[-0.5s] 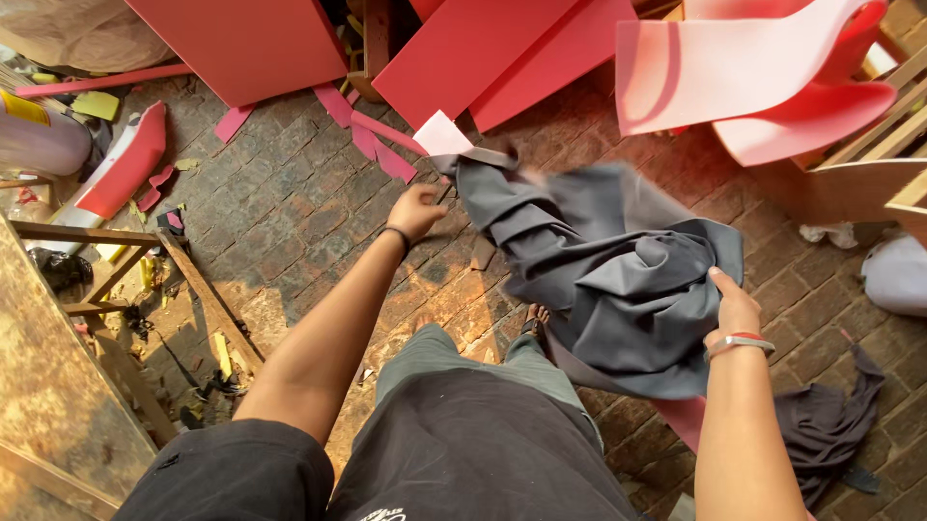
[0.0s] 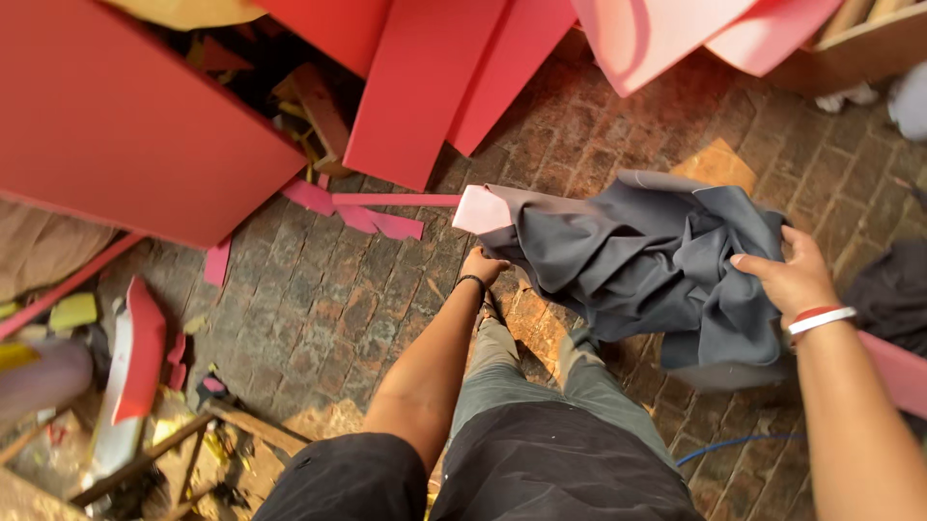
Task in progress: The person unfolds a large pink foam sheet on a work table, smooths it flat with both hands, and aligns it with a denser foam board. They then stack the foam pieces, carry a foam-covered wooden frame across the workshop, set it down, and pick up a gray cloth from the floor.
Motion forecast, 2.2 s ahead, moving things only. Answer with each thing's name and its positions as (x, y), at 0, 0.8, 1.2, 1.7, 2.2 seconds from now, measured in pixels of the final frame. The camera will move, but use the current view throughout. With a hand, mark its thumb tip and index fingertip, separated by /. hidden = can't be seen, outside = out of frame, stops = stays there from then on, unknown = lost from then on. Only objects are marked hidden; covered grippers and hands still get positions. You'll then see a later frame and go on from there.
gray cloth: (645, 268) (678, 294) (691, 278) (660, 283) (661, 283)
left hand: (518, 259)/(485, 236) (560, 266)/(553, 257) (547, 241)/(546, 239) (540, 291)/(536, 279) (555, 312)/(549, 304)
right hand: (738, 261)/(769, 229) (792, 321)/(810, 281) (660, 327)/(681, 305) (663, 312)/(707, 337) (644, 308)/(647, 315)

